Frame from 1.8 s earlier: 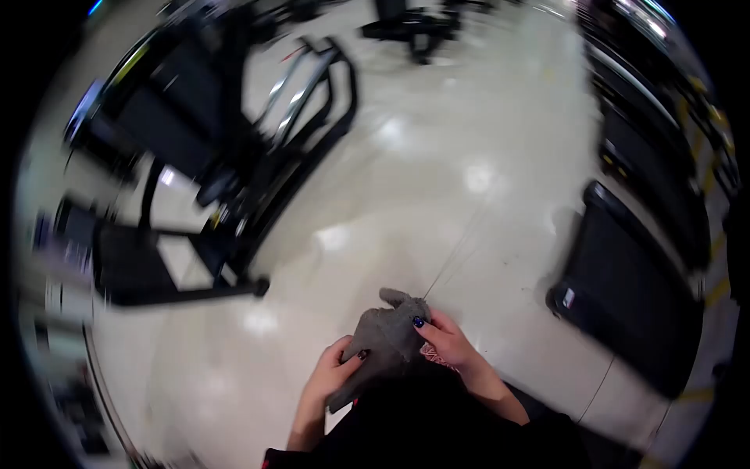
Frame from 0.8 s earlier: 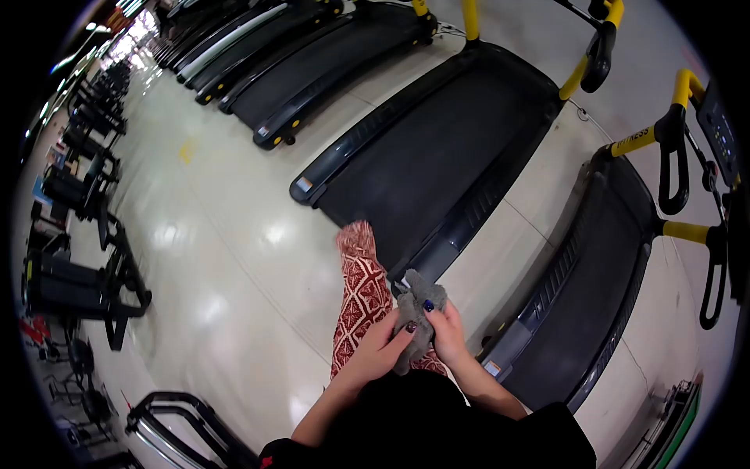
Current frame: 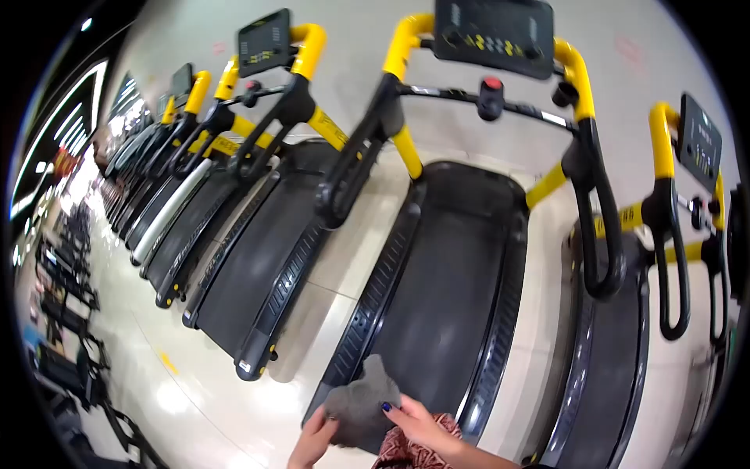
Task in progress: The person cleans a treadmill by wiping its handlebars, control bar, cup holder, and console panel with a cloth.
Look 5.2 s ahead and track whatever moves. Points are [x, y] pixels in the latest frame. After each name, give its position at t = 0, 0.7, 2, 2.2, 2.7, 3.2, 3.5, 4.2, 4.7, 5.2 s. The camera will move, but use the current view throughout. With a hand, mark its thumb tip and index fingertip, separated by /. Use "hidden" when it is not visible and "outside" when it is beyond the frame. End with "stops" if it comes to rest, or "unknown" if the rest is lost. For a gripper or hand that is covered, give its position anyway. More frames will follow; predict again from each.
gray cleaning cloth: [362, 406] [389, 222] [367, 128] [367, 137] [353, 143] [330, 192] [344, 153] [369, 117] [337, 162] [333, 176]
left hand: [337, 419]/[341, 403] [343, 238]/[336, 229] [358, 131]/[356, 134] [362, 122]/[360, 129] [339, 156]/[345, 164] [321, 219]/[320, 214] [336, 172]/[332, 182] [362, 133]/[362, 143] [330, 177]/[328, 191] [325, 182]/[325, 188]
right hand: [385, 411]/[372, 400] [436, 203]/[428, 202] [363, 132]/[375, 118] [365, 115]/[370, 102] [338, 151]/[339, 137] [311, 211]/[306, 203] [334, 167]/[328, 161] [359, 125]/[358, 124] [331, 169]/[330, 161] [332, 175]/[357, 176]

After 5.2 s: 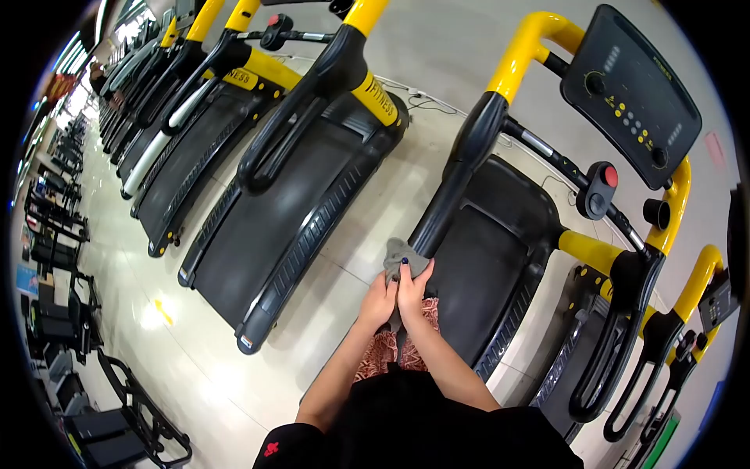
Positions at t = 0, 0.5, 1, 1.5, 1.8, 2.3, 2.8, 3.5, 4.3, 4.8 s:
gray cleaning cloth: [402, 260] [447, 190] [456, 175] [419, 244] [389, 283] hidden hidden [366, 310] [397, 313] hidden
left hand: [394, 280]/[388, 271] [437, 192]/[430, 197] [443, 180]/[442, 189] [400, 267]/[388, 260] [370, 291]/[381, 293] [443, 331]/[448, 334] unknown
right hand: [402, 264]/[431, 258] [443, 184]/[474, 183] [450, 169]/[484, 174] [411, 250]/[424, 247] [380, 303]/[401, 294] [434, 354]/[450, 343] unknown

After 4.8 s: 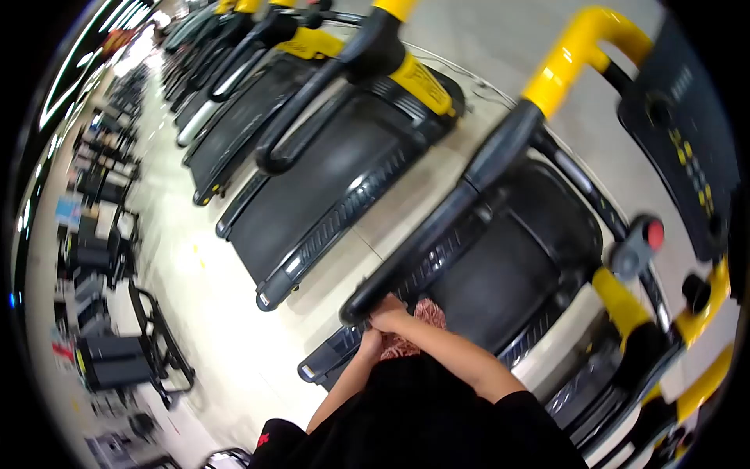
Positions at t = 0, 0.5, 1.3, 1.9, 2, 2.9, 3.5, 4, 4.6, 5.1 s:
gray cleaning cloth: hidden hidden [520, 150] [500, 145] [492, 159] [501, 143] [513, 157] [469, 189] [562, 139] [554, 135]
left hand: [383, 317]/[391, 316] [409, 268]/[415, 261] [469, 177]/[466, 176] [492, 145]/[483, 128] [484, 169]/[473, 146] [501, 194]/[510, 179] [511, 166]/[511, 132] [472, 189]/[453, 168] [534, 174]/[539, 132] [569, 164]/[562, 137]
right hand: [366, 313]/[362, 299] [403, 270]/[393, 257] [551, 129]/[548, 118] [498, 156]/[524, 140] [493, 175]/[527, 171] [496, 196]/[482, 195] [498, 186]/[497, 183] [466, 207]/[452, 209] [549, 151]/[563, 131] [525, 161]/[537, 138]

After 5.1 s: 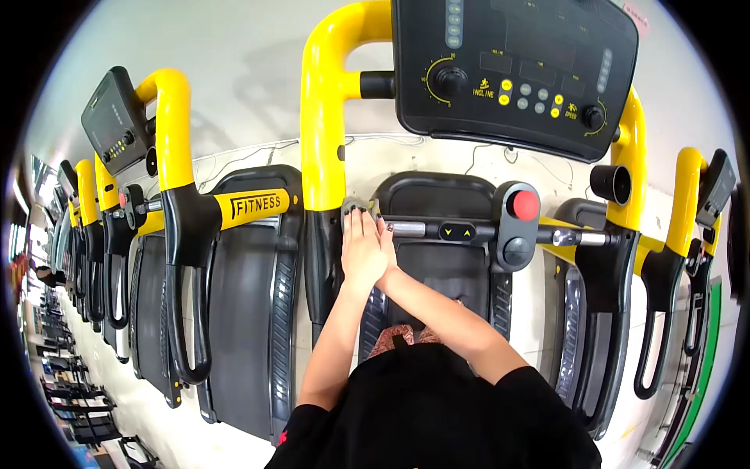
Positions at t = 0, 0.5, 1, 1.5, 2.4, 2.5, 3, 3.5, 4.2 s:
gray cleaning cloth: [359, 211] [360, 208] [375, 214] [423, 218] [388, 212] [412, 212] [408, 233] [389, 219] [383, 219]
left hand: [387, 234]/[365, 211] [385, 234]/[364, 209] [405, 239]/[381, 216] [457, 243]/[430, 222] [421, 236]/[402, 212] [433, 238]/[421, 213] [369, 240]/[373, 226] [359, 256]/[361, 239] [390, 286]/[392, 273]
right hand: [354, 253]/[349, 223] [361, 234]/[353, 210] [373, 253]/[364, 223] [452, 222]/[430, 212] [382, 250]/[376, 221] [399, 246]/[399, 218] [411, 237]/[406, 226] [376, 225]/[373, 210] [369, 239]/[363, 217]

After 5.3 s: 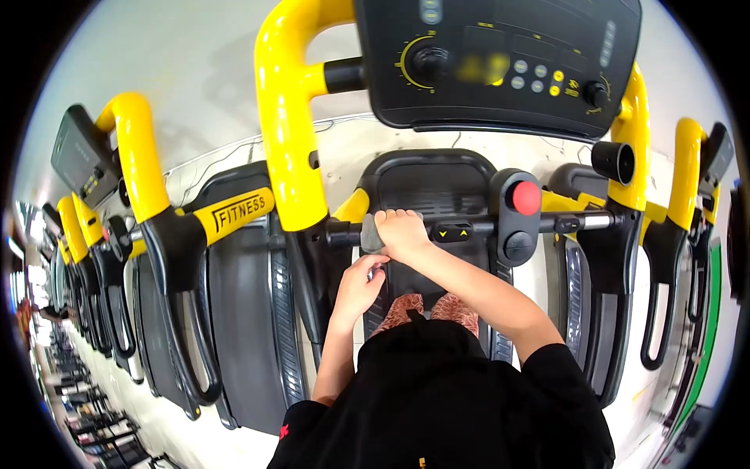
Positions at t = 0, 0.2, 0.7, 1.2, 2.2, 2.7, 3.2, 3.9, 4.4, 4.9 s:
gray cleaning cloth: [377, 232] [396, 228] [401, 242] [439, 225] [452, 241] [437, 243] [477, 259] [487, 233] [486, 227] [488, 223]
left hand: [381, 274]/[385, 258] [396, 280]/[401, 265] [400, 286]/[405, 270] [423, 288]/[428, 274] [444, 274]/[438, 261] [420, 274]/[415, 255] [467, 281]/[468, 268] [479, 248]/[488, 212] [477, 233]/[476, 223] [487, 217]/[485, 207]
right hand: [388, 248]/[388, 225] [404, 231]/[404, 220] [400, 251]/[405, 243] [444, 232]/[441, 213] [458, 269]/[458, 241] [429, 273]/[429, 243] [478, 277]/[490, 249] [459, 290]/[480, 261] [471, 250]/[467, 243] [477, 234]/[467, 228]

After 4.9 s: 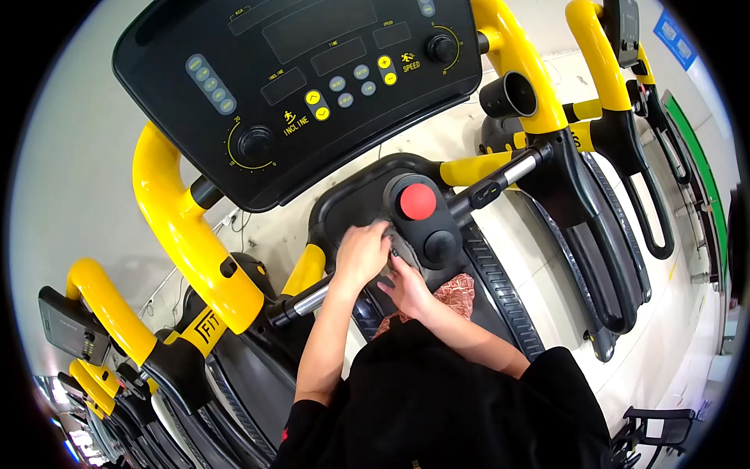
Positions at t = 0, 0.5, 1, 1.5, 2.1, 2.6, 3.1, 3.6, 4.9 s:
gray cleaning cloth: [396, 243] [401, 257] [394, 252] [462, 247] [447, 203] [457, 217] [457, 218] [449, 206] [478, 196]
left hand: [387, 241]/[384, 230] [390, 245]/[386, 243] [391, 264]/[396, 247] [437, 270]/[427, 267] [447, 254]/[430, 225] [450, 250]/[427, 221] unknown
right hand: [392, 258]/[383, 255] [391, 254]/[385, 250] [389, 264]/[383, 257] [462, 256]/[473, 233] [446, 195]/[433, 173] [453, 211]/[444, 200] [444, 203]/[441, 191] [461, 234]/[448, 220] [497, 197]/[489, 181]

